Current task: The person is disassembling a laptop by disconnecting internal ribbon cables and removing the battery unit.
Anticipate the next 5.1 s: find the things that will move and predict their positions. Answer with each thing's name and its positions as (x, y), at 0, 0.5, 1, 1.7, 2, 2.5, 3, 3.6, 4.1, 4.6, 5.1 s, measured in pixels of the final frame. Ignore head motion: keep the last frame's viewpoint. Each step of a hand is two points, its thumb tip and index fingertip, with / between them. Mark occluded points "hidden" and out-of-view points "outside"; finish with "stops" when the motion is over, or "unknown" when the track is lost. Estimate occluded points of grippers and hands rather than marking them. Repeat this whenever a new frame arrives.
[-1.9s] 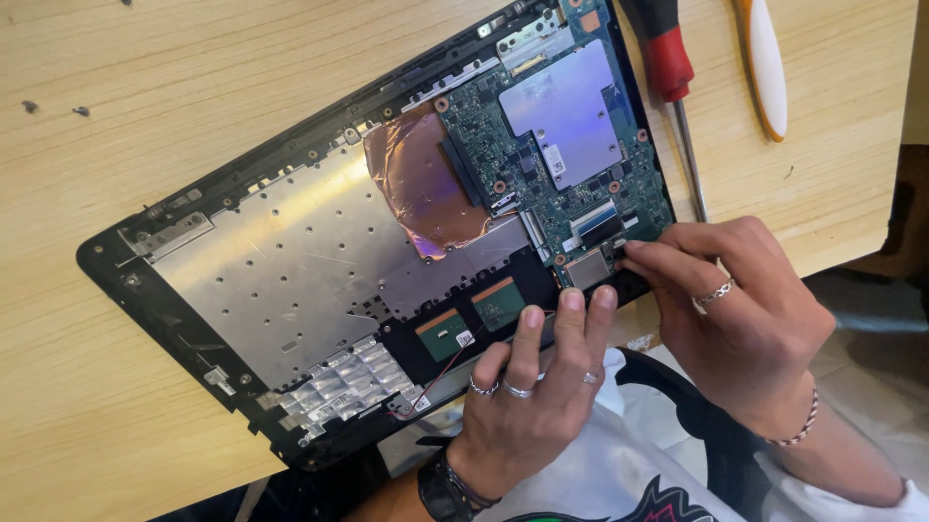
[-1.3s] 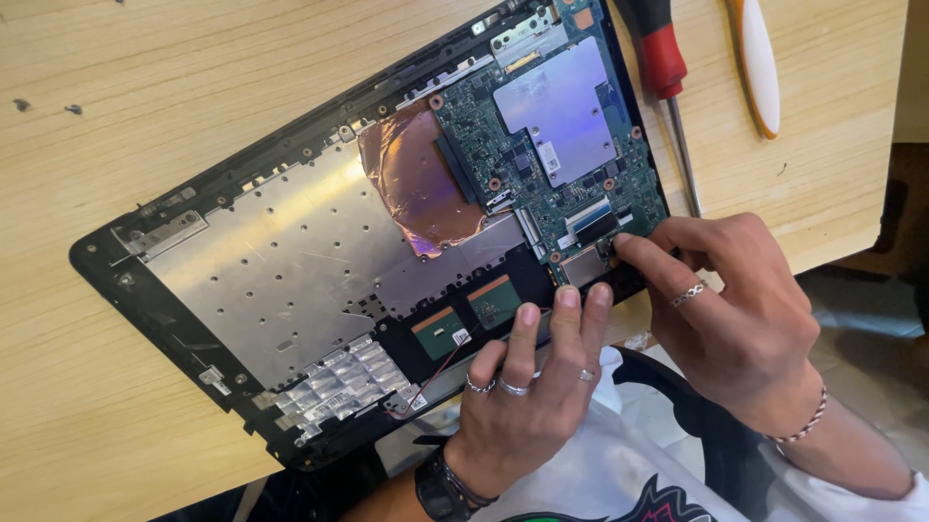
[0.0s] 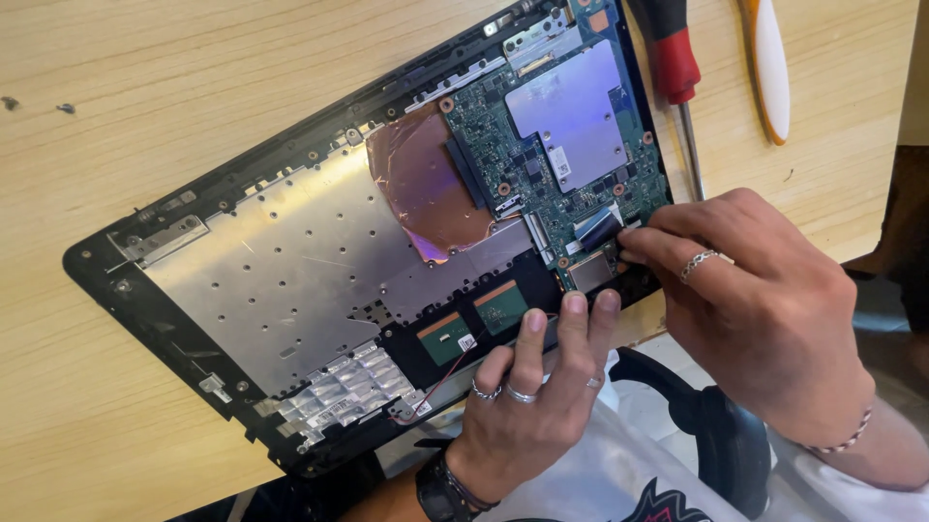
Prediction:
black ribbon cable with blue end: (599, 231) (599, 230) (600, 231) (613, 251) (606, 240) (602, 233) stops
left hand: (586, 342)/(608, 299) (593, 344)/(607, 298) (600, 355)/(611, 302) (618, 308)/(627, 274) (608, 304)/(613, 263) (610, 295)/(601, 244) (606, 292)/(605, 247) (608, 297)/(597, 241) stops
right hand: (675, 230)/(627, 238) (665, 239)/(627, 232) (678, 244)/(641, 241) (666, 265)/(630, 241) (684, 266)/(624, 238) (695, 242)/(625, 215) (685, 249)/(617, 228) (690, 236)/(611, 226) (690, 230)/(613, 225) (690, 230)/(611, 224) (691, 233)/(620, 226)

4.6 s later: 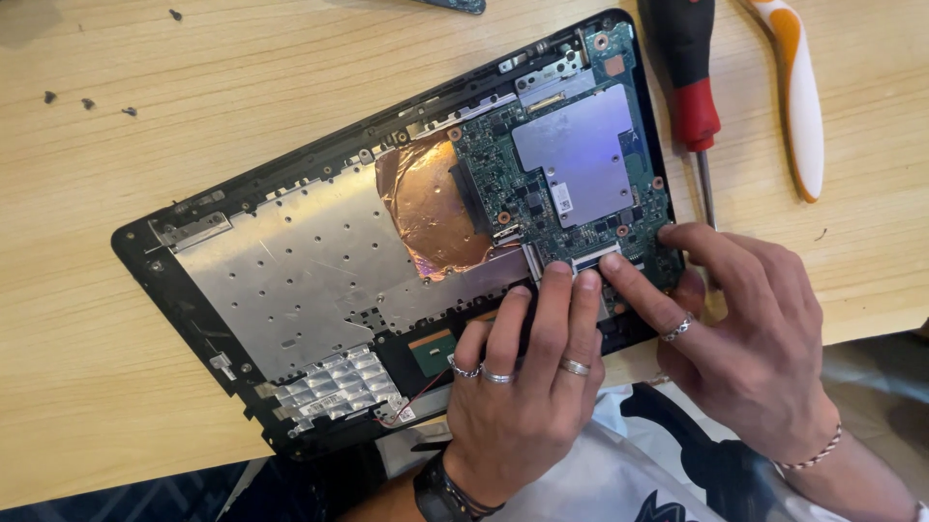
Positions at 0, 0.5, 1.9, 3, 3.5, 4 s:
right hand: (695, 279)/(612, 262) (694, 283)/(620, 266) (688, 287)/(620, 266) (693, 288)/(616, 261) (692, 294)/(620, 265) (677, 297)/(610, 260)

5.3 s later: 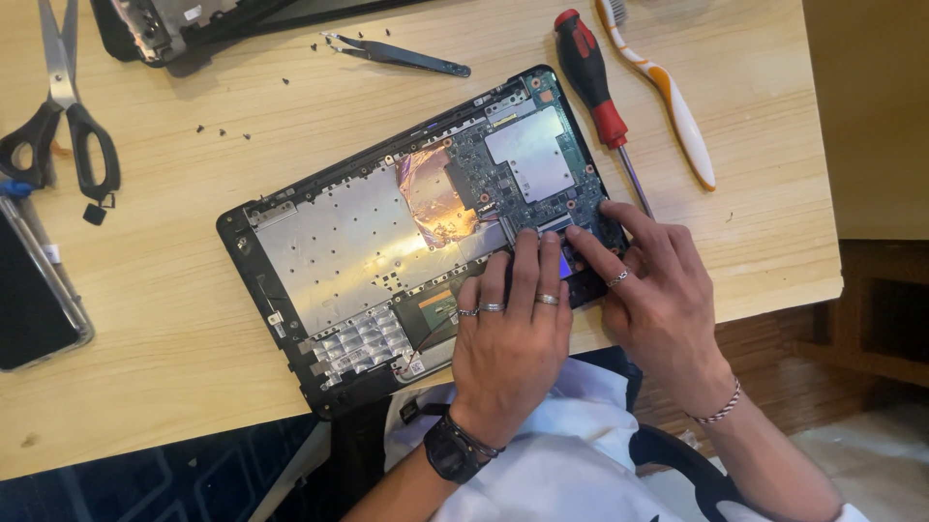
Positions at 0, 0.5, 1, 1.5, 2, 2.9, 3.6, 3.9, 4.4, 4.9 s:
right hand: (629, 263)/(573, 232) (626, 268)/(564, 229) (625, 265)/(569, 231) (600, 257)/(565, 223) (621, 255)/(571, 231) (619, 256)/(564, 224) (629, 255)/(562, 225) (615, 267)/(571, 229) (619, 262)/(564, 225) (615, 257)/(570, 229)

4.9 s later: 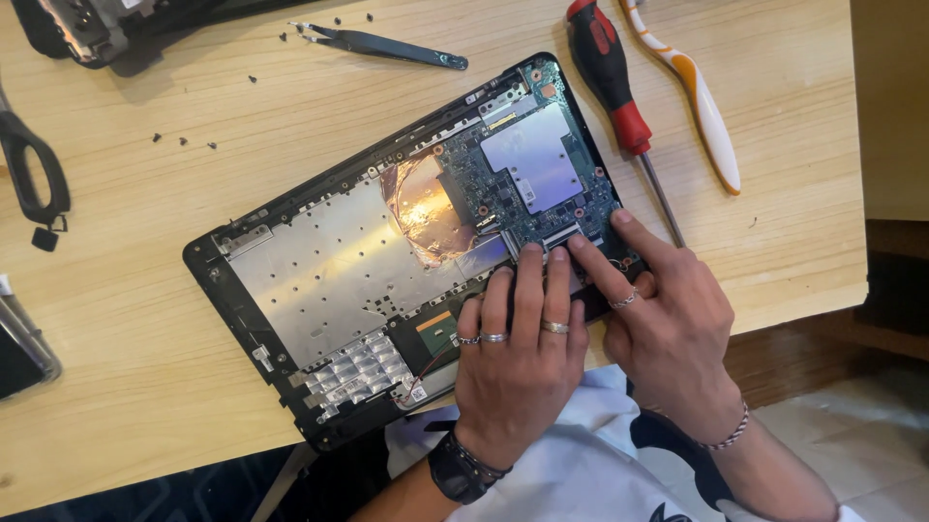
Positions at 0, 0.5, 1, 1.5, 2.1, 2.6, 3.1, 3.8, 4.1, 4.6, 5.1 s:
left hand: (579, 301)/(561, 253) (579, 300)/(559, 250) (578, 300)/(557, 253) (577, 299)/(556, 249) (579, 299)/(559, 252) (581, 301)/(558, 251) (580, 303)/(560, 254) (577, 299)/(559, 255) (576, 298)/(559, 255) (576, 295)/(552, 245) (567, 264)/(551, 230)
right hand: (627, 276)/(579, 245) (634, 274)/(575, 244) (634, 276)/(564, 229) (633, 275)/(576, 242) (632, 277)/(581, 242) (631, 282)/(581, 242) (640, 280)/(585, 245) (635, 274)/(578, 240) (645, 269)/(576, 239) stops

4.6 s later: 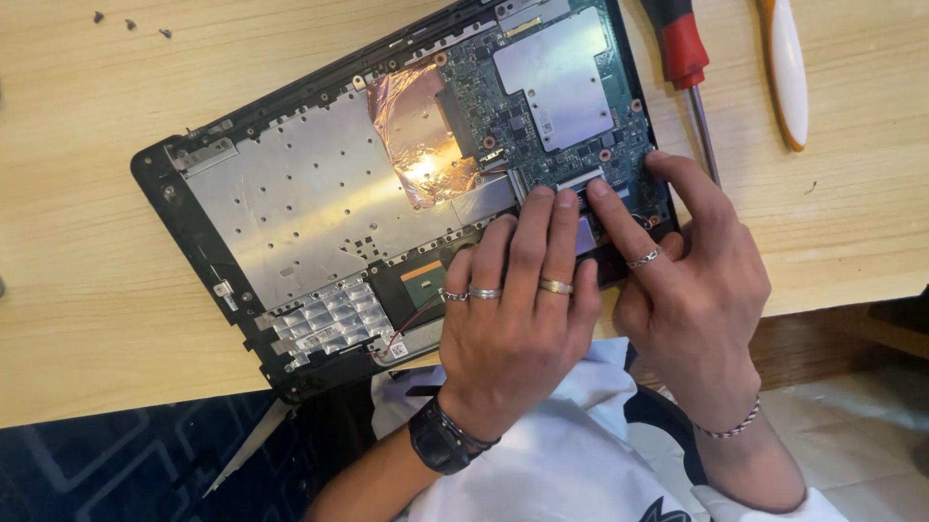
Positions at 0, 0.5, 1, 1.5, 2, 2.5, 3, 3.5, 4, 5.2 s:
left hand: (590, 258)/(569, 195) (584, 219)/(570, 175) (575, 241)/(576, 194) (570, 246)/(581, 198) (563, 246)/(578, 204) (567, 251)/(575, 207) (559, 255)/(574, 206) (560, 248)/(571, 201) (566, 246)/(574, 194) (575, 252)/(577, 213)
right hand: (671, 233)/(593, 186) (670, 232)/(600, 185) (670, 229)/(609, 187) (671, 228)/(605, 189) (677, 234)/(598, 192) (688, 235)/(598, 186) (681, 243)/(600, 187) (676, 238)/(598, 184) (694, 237)/(593, 183) (679, 238)/(618, 194)

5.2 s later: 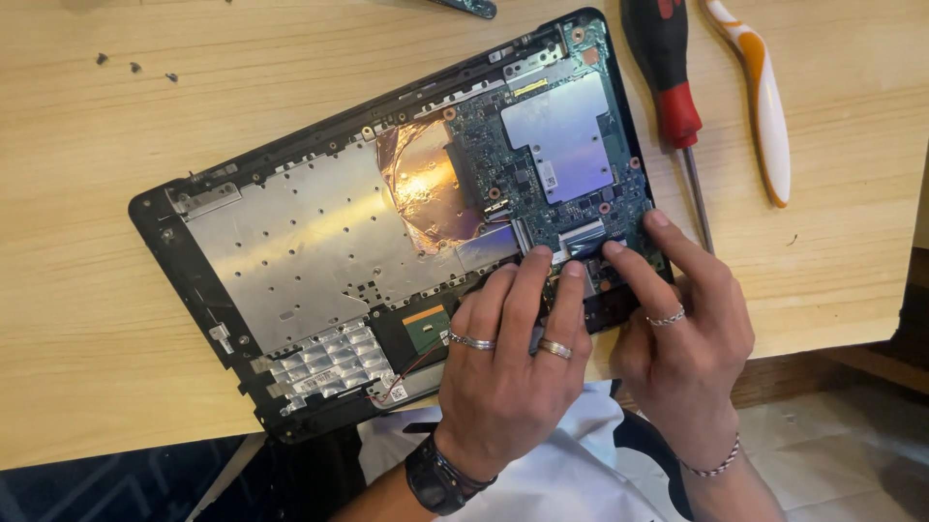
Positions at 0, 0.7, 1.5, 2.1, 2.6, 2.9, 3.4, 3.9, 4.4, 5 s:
left hand: (574, 309)/(576, 271) (574, 306)/(580, 264) (574, 304)/(579, 255) (575, 307)/(576, 261) (579, 306)/(576, 257) (580, 304)/(576, 253) (552, 318)/(553, 277) (547, 310)/(571, 269) (546, 308)/(580, 269) (547, 308)/(575, 257)
right hand: (670, 292)/(613, 249) (670, 293)/(608, 249) (662, 295)/(599, 243) (672, 296)/(607, 252) (672, 295)/(605, 252) (667, 298)/(603, 247) (573, 259)/(611, 246) (578, 302)/(609, 262) (579, 341)/(664, 244) (577, 321)/(600, 241)

